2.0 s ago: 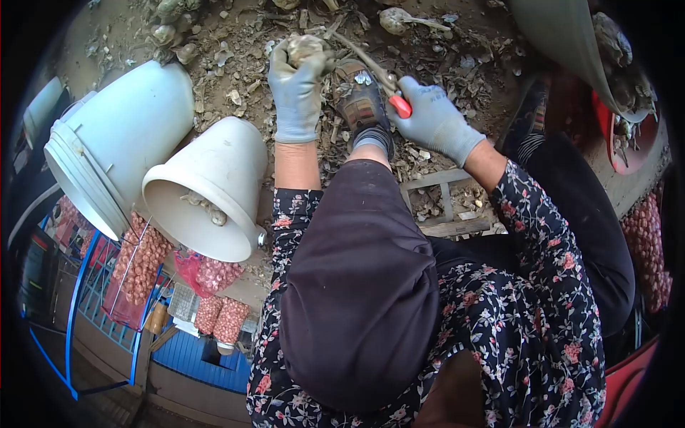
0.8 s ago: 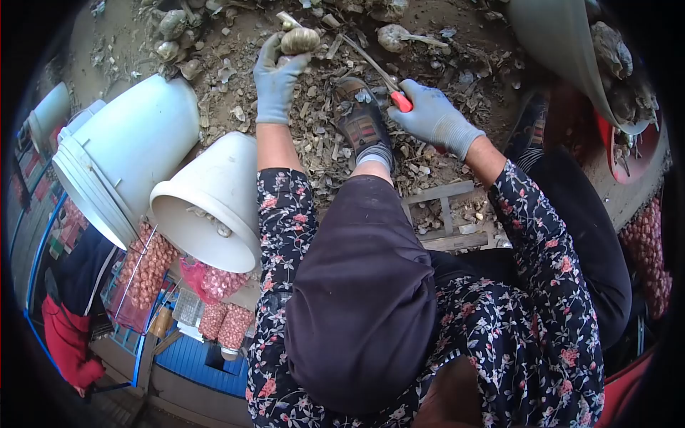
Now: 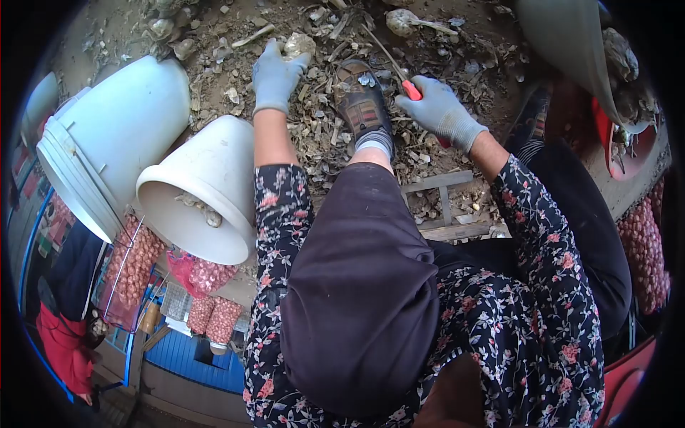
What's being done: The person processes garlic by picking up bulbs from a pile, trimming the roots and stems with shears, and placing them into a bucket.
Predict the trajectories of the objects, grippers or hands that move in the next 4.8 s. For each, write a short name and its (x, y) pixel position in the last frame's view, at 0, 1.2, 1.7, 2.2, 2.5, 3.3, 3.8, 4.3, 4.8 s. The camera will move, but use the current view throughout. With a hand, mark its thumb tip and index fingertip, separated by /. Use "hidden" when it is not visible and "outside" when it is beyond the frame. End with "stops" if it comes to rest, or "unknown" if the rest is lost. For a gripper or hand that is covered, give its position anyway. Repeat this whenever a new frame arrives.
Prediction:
red-handled shears: (400, 75) (380, 58) (389, 94) (401, 91) (378, 112) (432, 63) (429, 88) (388, 109) (399, 52)
garlic bulb: (300, 47) (343, 71) (308, 73) (315, 82) (303, 97) hidden hidden hidden hidden
garlic bulb: (401, 21) (401, 21) (401, 21) (401, 21) (401, 21) (397, 14) (359, 44) (286, 96) (239, 123)
left hand: (308, 58)/(283, 48) (364, 97)/(340, 51) (337, 95)/(298, 47) (336, 98)/(302, 60) (329, 117)/(296, 79) (413, 39)/(389, 10) (373, 74)/(356, 20) (336, 121)/(283, 68) (271, 143)/(244, 89)
right hand: (396, 99)/(412, 94) (363, 74)/(353, 84) (405, 121)/(409, 79) (415, 118)/(422, 96) (392, 138)/(400, 110) (417, 83)/(426, 85) (433, 117)/(445, 95) (394, 153)/(418, 109) (428, 85)/(438, 55)

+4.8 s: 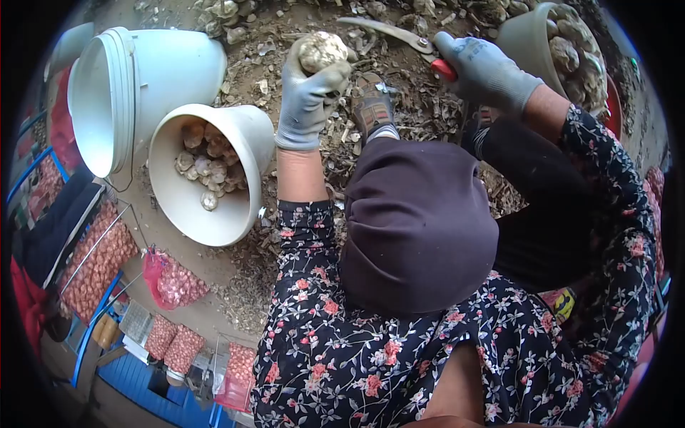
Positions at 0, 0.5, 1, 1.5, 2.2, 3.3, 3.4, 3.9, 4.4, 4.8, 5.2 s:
red-handled shears: (422, 46) (416, 54) (432, 48) (435, 45) (428, 35) (433, 47) (440, 53) (439, 53) (435, 43) (424, 37) (425, 56)
garlic bulb: (322, 53) (348, 58) hidden hidden hidden hidden hidden hidden hidden hidden hidden
garlic bulb: hidden hidden hidden outside (384, 2) (381, 10) (368, 6) (367, 16) hidden hidden hidden
garlic bulb: hidden hidden hidden hidden hidden hidden hidden hidden outside (381, 1) (327, 41)
left hand: (343, 68)/(330, 37) (362, 74)/(355, 45) (251, 73)/(239, 61) outside (393, 15)/outside (395, 19)/(381, 3) (381, 12)/outside (372, 21)/(368, 6) outside outside/(377, 5) (341, 51)/(323, 35)
right hand: (437, 66)/(443, 51) (429, 69)/(430, 52) (441, 66)/(444, 57) (439, 62)/(444, 56) (436, 53)/(441, 34) (440, 63)/(446, 56) (440, 69)/(446, 66) (437, 70)/(447, 79) (433, 59)/(442, 61) (423, 50)/(435, 48) (426, 72)/(435, 75)

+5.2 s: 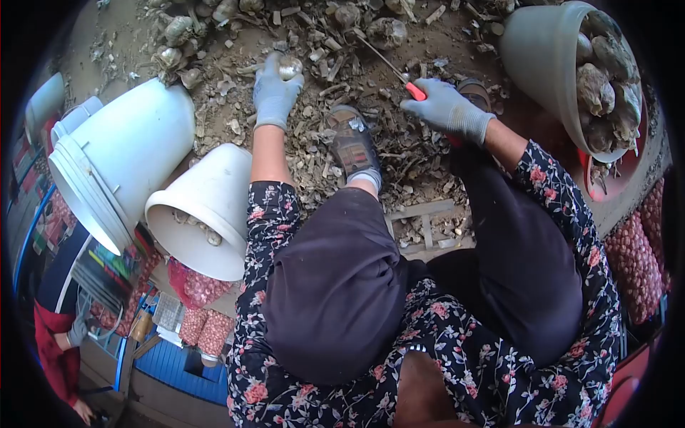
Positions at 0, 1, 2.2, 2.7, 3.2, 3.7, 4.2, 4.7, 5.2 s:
red-handled shears: (402, 79) (392, 79) (415, 86) (426, 84) (432, 80) (418, 65) (409, 93) (402, 98) (446, 78)
garlic bulb: (287, 67) (322, 62) (246, 121) hidden hidden hidden hidden hidden hidden
garlic bulb: (346, 15) (346, 15) (346, 15) (346, 15) (342, 24) (350, 42) (324, 61) (340, 67) hidden
left hand: (305, 78)/(282, 59) (339, 80)/(319, 47) (268, 117)/(241, 103) (263, 80)/(259, 70) (352, 32)/(338, 10) (367, 58)/(352, 25) (300, 51)/(322, 41) (323, 62)/(335, 42) (169, 241)/(154, 245)
right hand: (403, 105)/(418, 100) (404, 103)/(412, 74) (421, 109)/(428, 92) (426, 111)/(437, 99) (434, 105)/(444, 96) (435, 87)/(440, 63) (408, 124)/(413, 117) (396, 128)/(407, 106) (445, 99)/(459, 88)

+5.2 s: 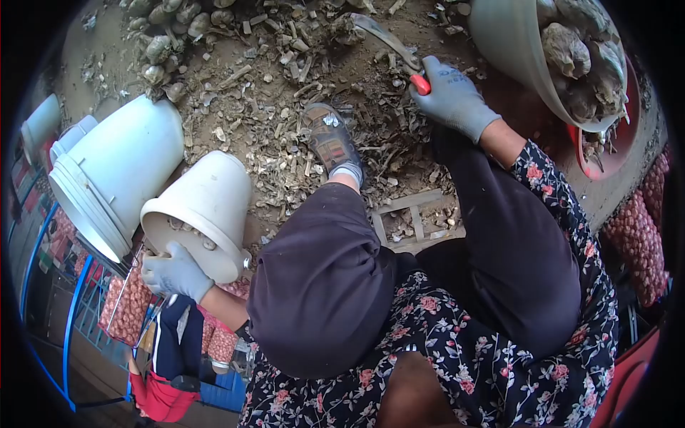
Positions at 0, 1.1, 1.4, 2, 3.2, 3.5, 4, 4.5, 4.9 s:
red-handled shears: (412, 64) (399, 57) (398, 60) (400, 74) (376, 88) (390, 92) (370, 88) (426, 45) (430, 47)
garlic bulb: (347, 29) (330, 34) (320, 43) (315, 81) (302, 75) (315, 97) (321, 90) hidden hidden
left hand: (161, 245)/(147, 250) (355, 44)/(323, 22) (333, 50)/(309, 47) (269, 71)/(245, 51) (323, 88)/(309, 62) (315, 109)/(328, 80) (341, 111)/(329, 74) (168, 232)/(137, 241) (368, 10)/outside
right hand: (412, 85)/(427, 73) (404, 75)/(414, 59) (399, 82)/(410, 70) (398, 96)/(413, 90) (389, 116)/(392, 86) (402, 115)/(407, 93) (386, 107)/(382, 80) (422, 66)/(441, 62) (423, 69)/(441, 68)

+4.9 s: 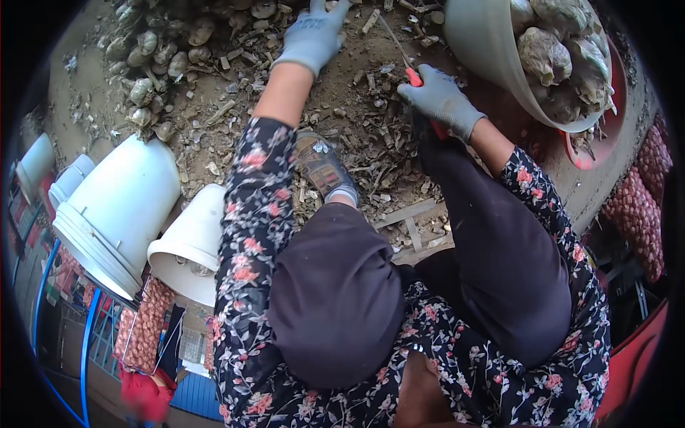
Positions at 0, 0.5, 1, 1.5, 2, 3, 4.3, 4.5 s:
red-handled shears: (407, 64) (380, 68) (364, 64) (340, 82) (336, 98) (335, 98) (363, 96) (364, 91)
garlic bulb: (336, 5) (314, 31) (253, 40) (255, 77) (250, 87) (260, 93) hidden hidden
left hand: (341, 33)/(344, 2) (336, 42)/(310, 33) (270, 41)/(256, 25) (279, 94)/(265, 55) (277, 99)/(245, 64) (288, 105)/(259, 77) (208, 44)/(175, 34) (213, 25)/(179, 43)
right hand: (401, 89)/(420, 84) (380, 95)/(390, 72) (361, 91)/(374, 81) (355, 104)/(361, 72) (348, 123)/(358, 91) (347, 122)/(357, 93) (369, 121)/(380, 100) (367, 118)/(377, 94)

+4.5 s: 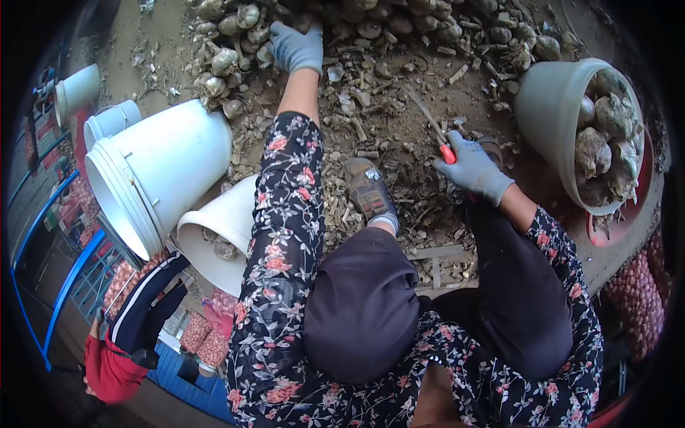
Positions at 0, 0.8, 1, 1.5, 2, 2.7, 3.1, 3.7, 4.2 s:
red-handled shears: (440, 137) (413, 113) (414, 116) (426, 135) (424, 135) (419, 127) (422, 134) (419, 139) (440, 137)
garlic bulb: (303, 25) (354, 107) (348, 115) (333, 106) (330, 101) (352, 93) (351, 115) (362, 115) (206, 231)
left hand: (318, 26)/(279, 28) (357, 123)/(346, 83) (350, 129)/(335, 94) (341, 138)/(310, 109) (349, 117)/(334, 87) (349, 127)/(333, 93) (363, 139)/(355, 99) (386, 133)/(353, 96) (231, 216)/(198, 211)
right hand: (438, 162)/(449, 142) (414, 142)/(419, 116) (418, 142)/(428, 128) (425, 158)/(438, 150) (430, 154)/(437, 139) (425, 150)/(431, 128) (435, 157)/(435, 132) (425, 164)/(433, 141) (439, 157)/(450, 145)

